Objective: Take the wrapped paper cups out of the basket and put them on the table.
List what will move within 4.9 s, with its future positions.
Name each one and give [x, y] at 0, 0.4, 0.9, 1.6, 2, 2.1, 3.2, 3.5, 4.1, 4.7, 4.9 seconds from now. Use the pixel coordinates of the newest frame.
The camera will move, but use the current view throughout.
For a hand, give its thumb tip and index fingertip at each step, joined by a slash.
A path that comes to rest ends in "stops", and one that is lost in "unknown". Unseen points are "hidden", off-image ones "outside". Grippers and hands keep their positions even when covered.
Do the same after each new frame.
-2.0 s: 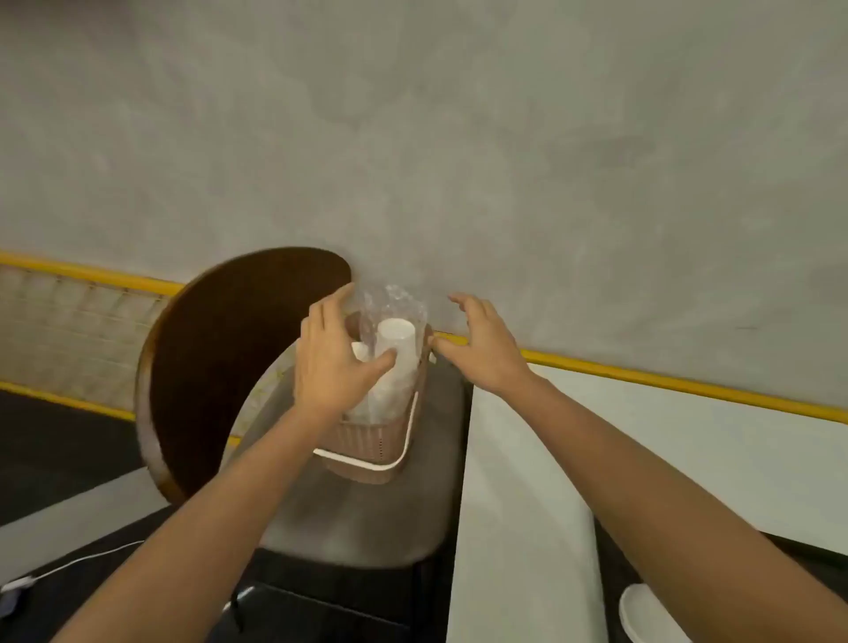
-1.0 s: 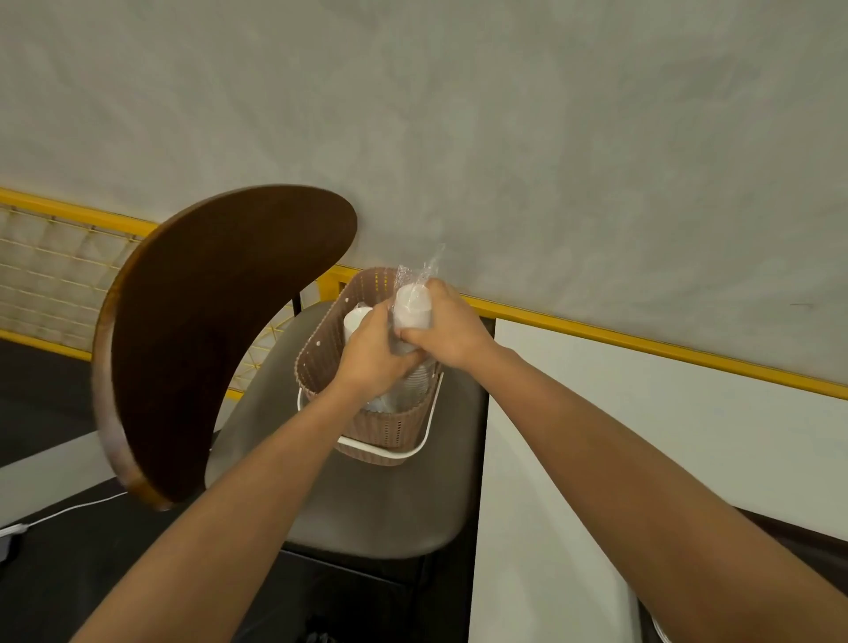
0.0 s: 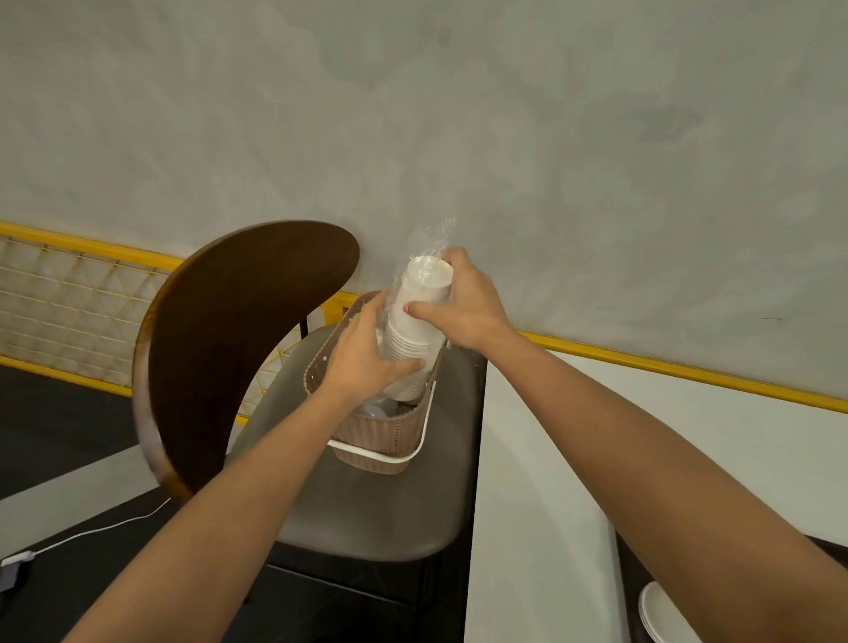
tall wrapped stack of white paper cups: [416, 325] [464, 309] [630, 432] outside outside outside outside outside stops
short wrapped stack of white paper cups: [366, 350] [366, 350] [366, 350] [366, 350] [366, 350] [366, 350] [366, 350] [366, 350] [366, 350] [366, 350] [374, 366]
left hand: [428, 361]/[390, 293] [468, 369]/[416, 286] [651, 502]/[566, 399] outside outside outside outside outside [595, 630]/[567, 567] [385, 389]/[366, 340] [381, 370]/[365, 325]
right hand: [404, 305]/[433, 260] [464, 273]/[505, 227] [653, 393]/[691, 330] outside outside outside outside outside [620, 575]/[621, 515] [423, 379]/[434, 354] [396, 370]/[405, 340]

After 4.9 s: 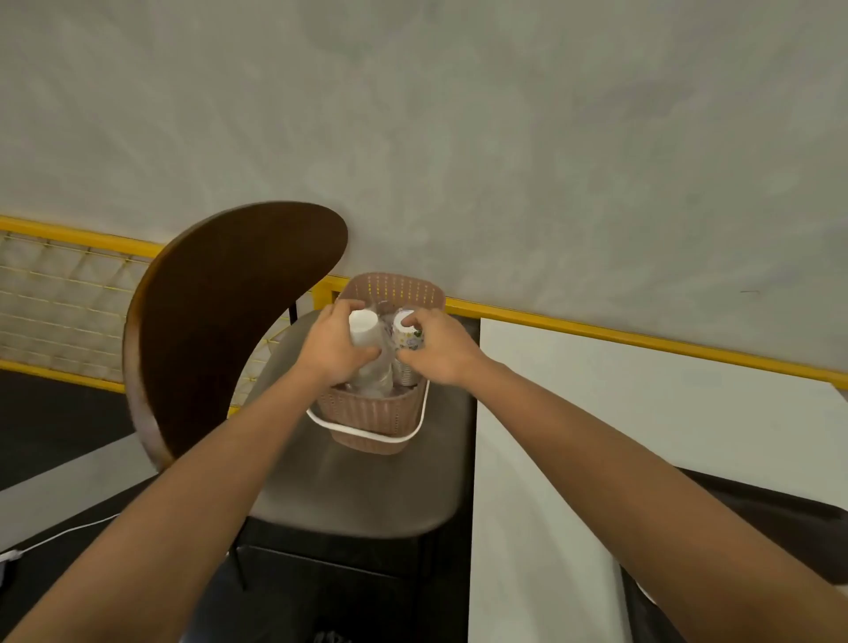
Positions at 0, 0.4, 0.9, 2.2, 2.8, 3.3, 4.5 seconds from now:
short wrapped stack of white paper cups: [370, 347] [372, 349] [365, 349] [383, 284] [468, 299] [766, 425] outside
left hand: [379, 350]/[361, 306] [376, 333]/[365, 299] [363, 323]/[353, 288] [404, 337]/[360, 279] [490, 361]/[427, 294] [758, 510]/[671, 405] outside
right hand: [395, 350]/[403, 320] [379, 342]/[386, 306] [353, 362]/[363, 313] [382, 272]/[402, 226] [457, 284]/[482, 221] [763, 434]/[778, 319] outside

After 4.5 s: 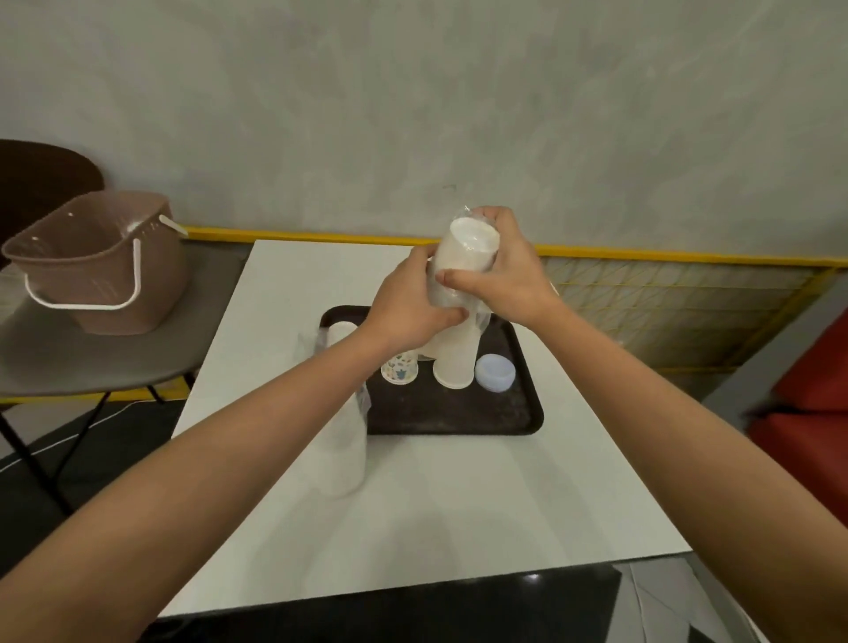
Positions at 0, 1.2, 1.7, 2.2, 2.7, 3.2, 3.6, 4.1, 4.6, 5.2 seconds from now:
short wrapped stack of white paper cups: [458, 278] [479, 436] stops
wrapped stack of patterned paper cups: [128, 232] [128, 232] [128, 232] [128, 232] [128, 232] [128, 232] [138, 238] [156, 253] [120, 219] [82, 140]
left hand: [470, 308]/[441, 249] [500, 462]/[468, 415] [503, 452]/[464, 390] [393, 311]/[381, 275] [140, 226]/[126, 200] [70, 214]/[56, 193] [135, 234]/[121, 203] [156, 250]/[143, 228] [117, 207]/[92, 188] [79, 126]/[50, 97]
right hand: [440, 276]/[470, 217] [472, 439]/[478, 396] [471, 379]/[479, 365] [401, 272]/[399, 278] [183, 193]/[198, 208] [112, 200]/[121, 189] [137, 216]/[140, 202] [134, 220]/[143, 214] [114, 209]/[134, 191] [52, 156]/[73, 73]

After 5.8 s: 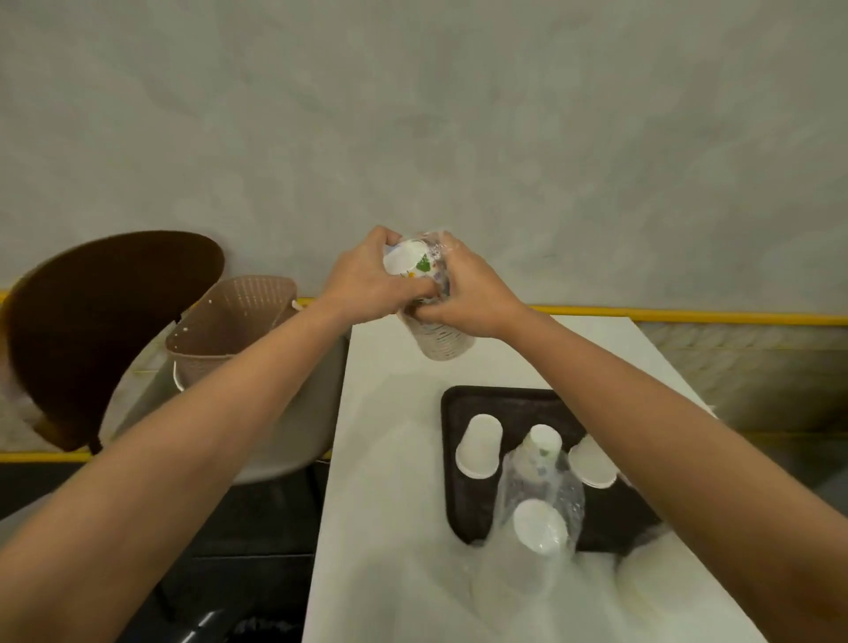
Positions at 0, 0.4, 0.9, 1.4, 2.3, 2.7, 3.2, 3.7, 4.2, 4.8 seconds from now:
wrapped stack of patterned paper cups: [427, 292] [573, 377] [628, 475] [621, 560] [611, 572] [605, 557] stops
wrapped stack of translucent lids: [228, 351] [228, 351] [228, 351] [228, 351] [228, 351] [228, 351] [228, 351] [228, 351] [228, 351] [249, 361]
left hand: [440, 289]/[408, 251] [600, 376]/[547, 332] [657, 466]/[605, 409] [665, 551]/[611, 483] [642, 563]/[603, 504] [631, 436]/[603, 396] [385, 357]/[351, 330] [223, 319]/[212, 298] [237, 378]/[244, 348] [247, 391]/[238, 388]
right hand: [406, 312]/[411, 247] [561, 403]/[547, 322] [616, 496]/[604, 407] [671, 568]/[616, 494] [648, 529]/[609, 495] [610, 439]/[589, 420] [414, 364]/[406, 348] [260, 323]/[266, 308] [260, 325]/[267, 310] [257, 326]/[262, 315]

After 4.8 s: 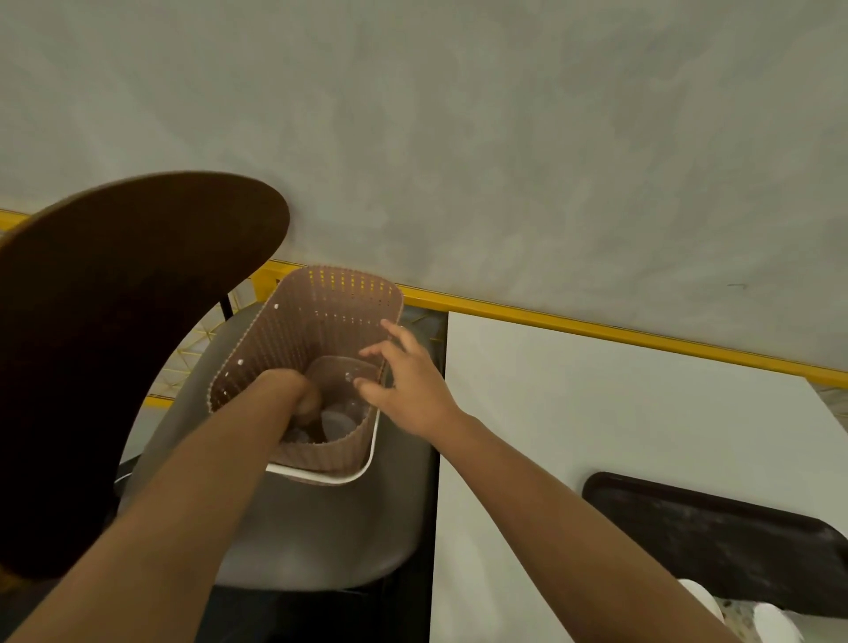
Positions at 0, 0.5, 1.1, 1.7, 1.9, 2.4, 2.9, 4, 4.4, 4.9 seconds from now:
wrapped stack of translucent lids: [334, 423] [329, 405] [351, 380] outside outside outside outside outside outside outside
left hand: [317, 441]/[301, 421] [331, 419]/[319, 388] [368, 357]/[322, 275] [715, 579]/[611, 383] outside/[760, 446] outside outside outside outside outside
right hand: [354, 375]/[358, 350] [357, 376]/[360, 348] [384, 350]/[389, 283] [683, 509]/[654, 405] outside/[818, 489] outside outside outside outside outside

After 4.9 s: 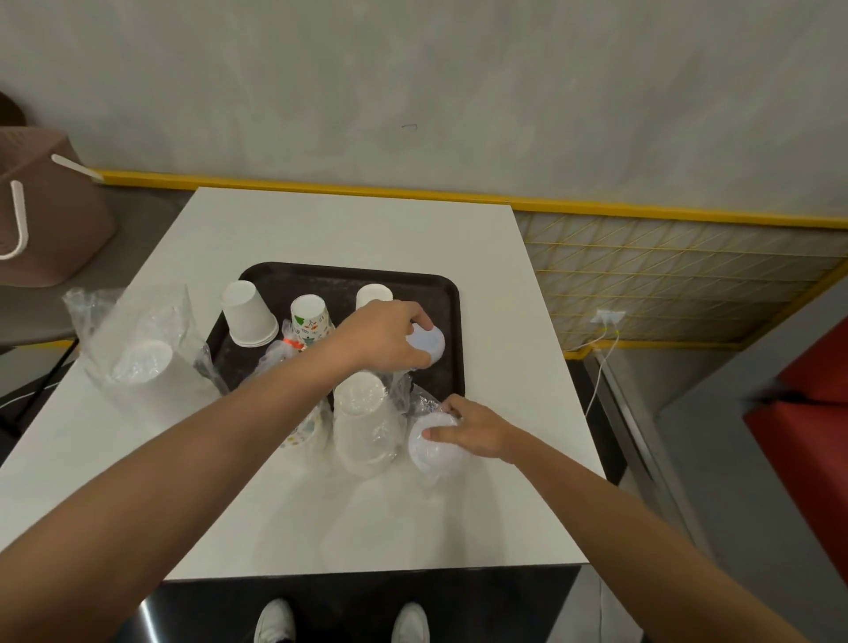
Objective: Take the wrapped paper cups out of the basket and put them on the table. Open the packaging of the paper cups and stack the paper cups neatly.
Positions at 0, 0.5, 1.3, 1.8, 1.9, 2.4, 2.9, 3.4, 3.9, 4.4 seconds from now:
tall wrapped stack of white paper cups: [159, 381] [159, 381] [159, 381] [159, 381] [159, 381] [159, 381] [159, 381] [147, 408] [166, 397] [190, 400]
left hand: [431, 355]/[429, 322] [395, 408]/[404, 363] [397, 410]/[402, 358] [388, 371]/[383, 326] [377, 361]/[371, 317] [248, 290]/[239, 251] [83, 291]/[54, 222] [147, 426]/[167, 354] [171, 455]/[186, 414] [182, 463]/[201, 404]
right hand: [421, 430]/[440, 422] [418, 421]/[433, 406] [414, 413]/[434, 397] [408, 345]/[416, 337] [394, 331]/[402, 323] [277, 285]/[286, 275] [96, 354]/[165, 281] [88, 386]/[168, 291] [108, 428]/[190, 327] [127, 440]/[197, 381]

